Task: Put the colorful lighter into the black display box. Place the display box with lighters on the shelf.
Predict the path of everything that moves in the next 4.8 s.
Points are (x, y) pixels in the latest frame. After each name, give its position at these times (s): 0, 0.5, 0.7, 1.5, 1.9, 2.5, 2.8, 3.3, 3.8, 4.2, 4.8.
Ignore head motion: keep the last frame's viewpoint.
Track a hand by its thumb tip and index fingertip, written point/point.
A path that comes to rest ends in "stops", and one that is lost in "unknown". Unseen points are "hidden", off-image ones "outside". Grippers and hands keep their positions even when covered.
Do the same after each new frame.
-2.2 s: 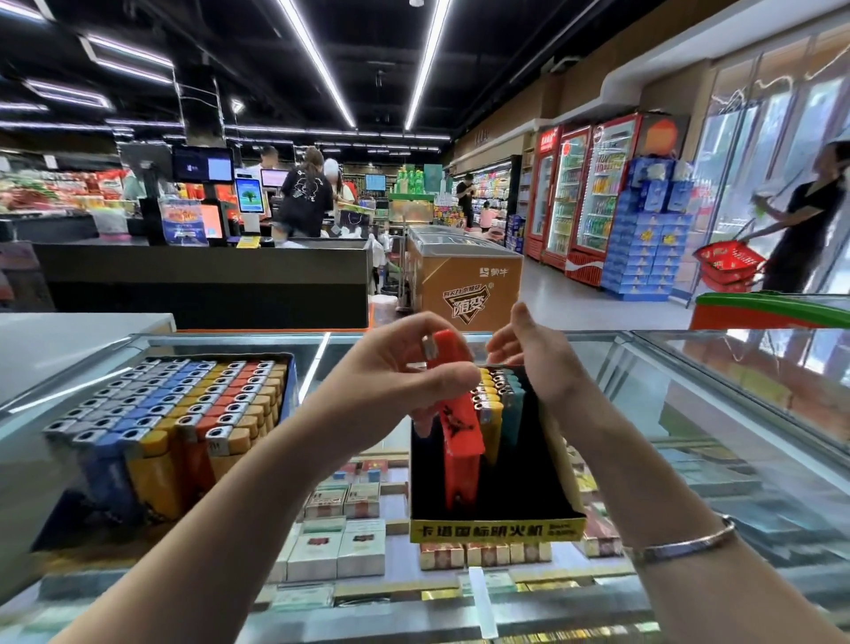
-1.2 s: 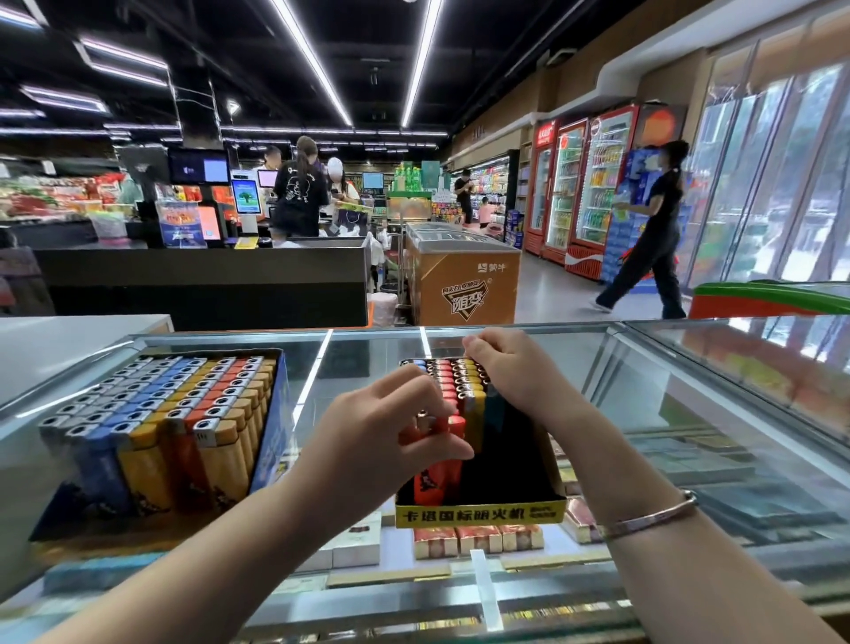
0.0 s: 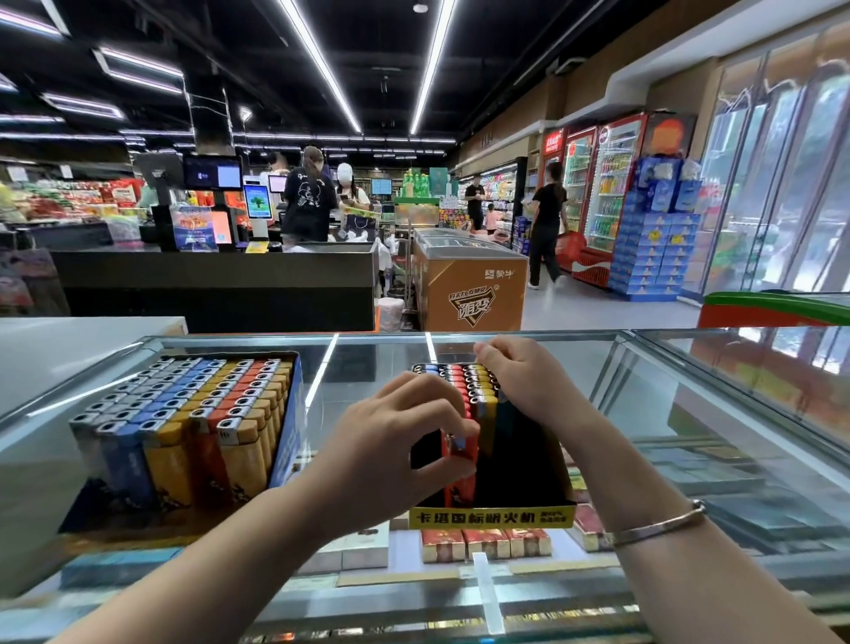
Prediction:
red lighter: (461, 467) (459, 470) (459, 470) (493, 442) (516, 430) (534, 428) (678, 419) outside hidden hidden hidden
black and yellow display box of lighters: (491, 446) (491, 446) (488, 450) (525, 387) (569, 379) (580, 381) (736, 380) outside hidden hidden hidden
left hand: (479, 460)/(476, 434) (403, 370)/(414, 366) (415, 397)/(437, 407) (481, 413)/(495, 367) (513, 392)/(527, 364) (533, 396)/(557, 373) (682, 393)/(694, 369) outside unknown
right hand: (471, 338)/(476, 370) (529, 337)/(517, 368) (526, 346)/(502, 375) (549, 350)/(537, 364) (585, 380)/(565, 374) (612, 401)/(598, 376) (792, 388)/(773, 369) outside unknown

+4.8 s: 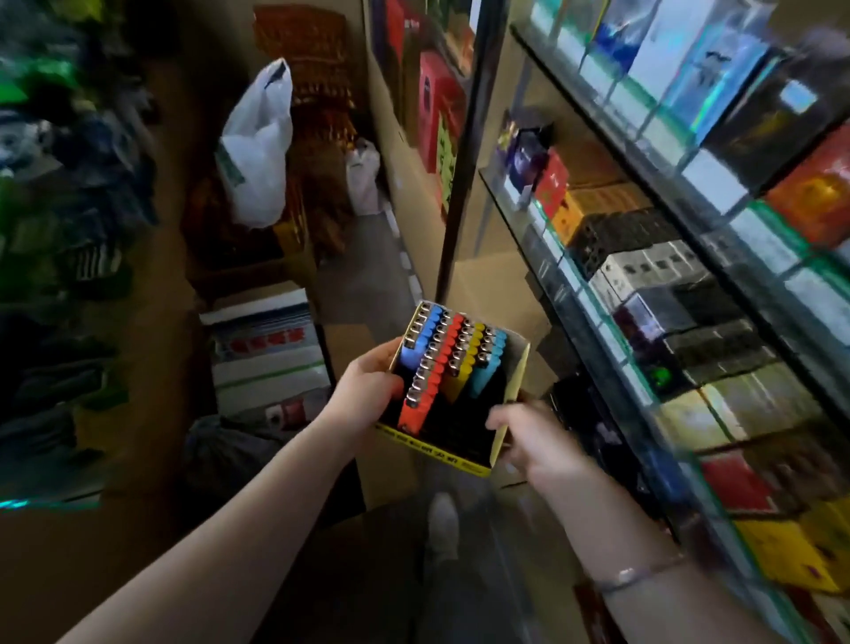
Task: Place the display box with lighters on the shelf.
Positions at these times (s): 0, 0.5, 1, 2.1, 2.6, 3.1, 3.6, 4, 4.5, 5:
red lighter: (412, 416) (435, 302) (463, 280) (468, 253) (468, 253) hidden hidden hidden hidden hidden
black and yellow display box of lighters: (453, 386) (465, 313) (494, 296) (501, 264) stops
left hand: (405, 393)/(437, 349) (433, 299)/(454, 280) (465, 283)/(471, 274) (468, 282)/(468, 261) (385, 328)/(393, 320) (282, 572)/(287, 556) outside outside unknown
right hand: (487, 427)/(486, 401) (479, 339)/(480, 326) (500, 325)/(506, 321) (510, 284)/(522, 283) (425, 331)/(416, 320) (423, 502)/(413, 509) outside outside unknown

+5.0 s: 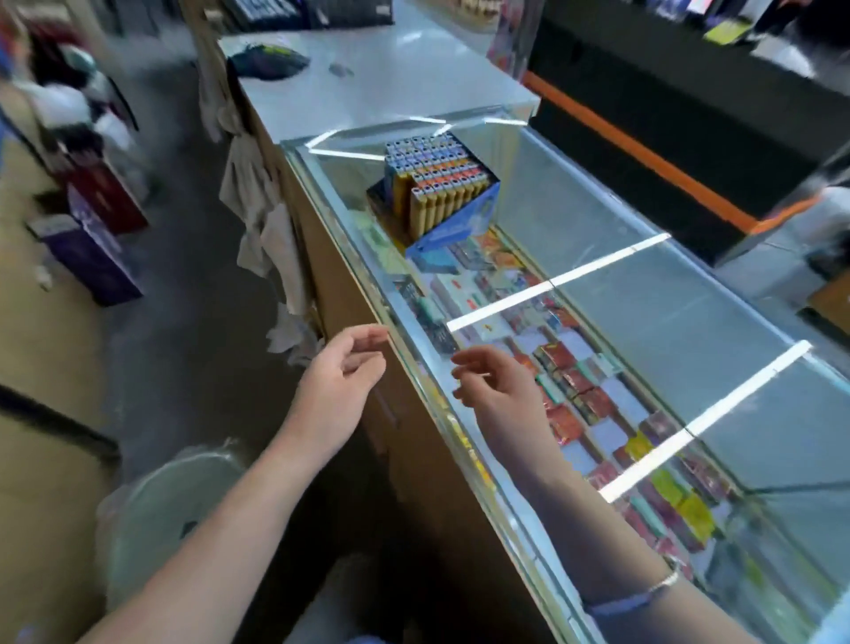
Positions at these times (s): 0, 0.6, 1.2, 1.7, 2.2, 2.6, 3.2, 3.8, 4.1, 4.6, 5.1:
blue display box of large lighters: (436, 193) (426, 173) (449, 174) (521, 227) (748, 491) outside hidden hidden hidden hidden hidden
left hand: (384, 356)/(394, 334) (375, 147)/(385, 163) (429, 162)/(445, 194) (504, 211)/(528, 242) (701, 429)/(705, 442) outside unknown
right hand: (461, 371)/(446, 364) (451, 215)/(483, 208) (508, 220)/(496, 210) (606, 280)/(576, 261) outside/(811, 494) outside unknown

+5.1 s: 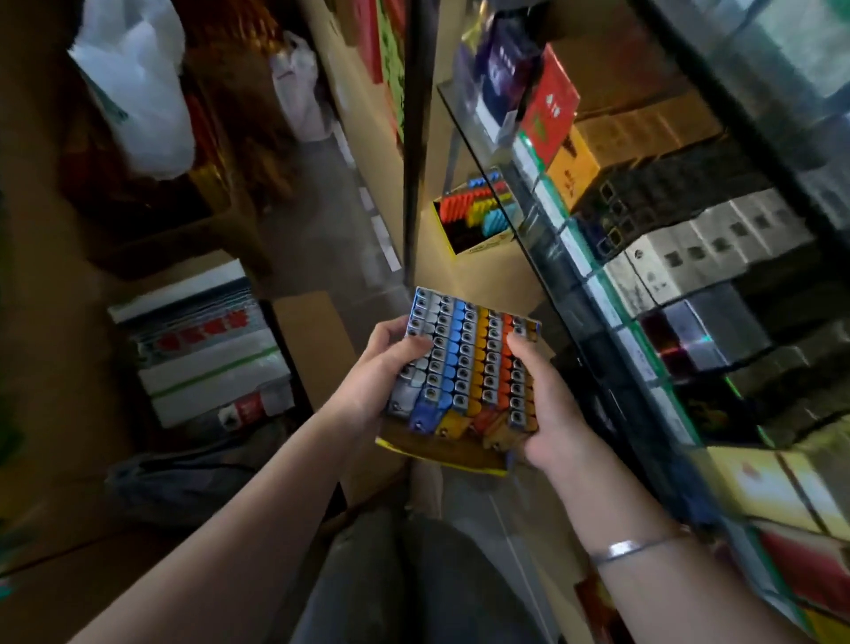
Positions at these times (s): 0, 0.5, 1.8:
blue display box of large lighters: (462, 378) (474, 311) (502, 276)
left hand: (433, 343)/(425, 325) (461, 285)/(469, 273) (456, 255)/(466, 264)
right hand: (504, 336)/(479, 349) (505, 297)/(495, 302) (515, 280)/(513, 298)

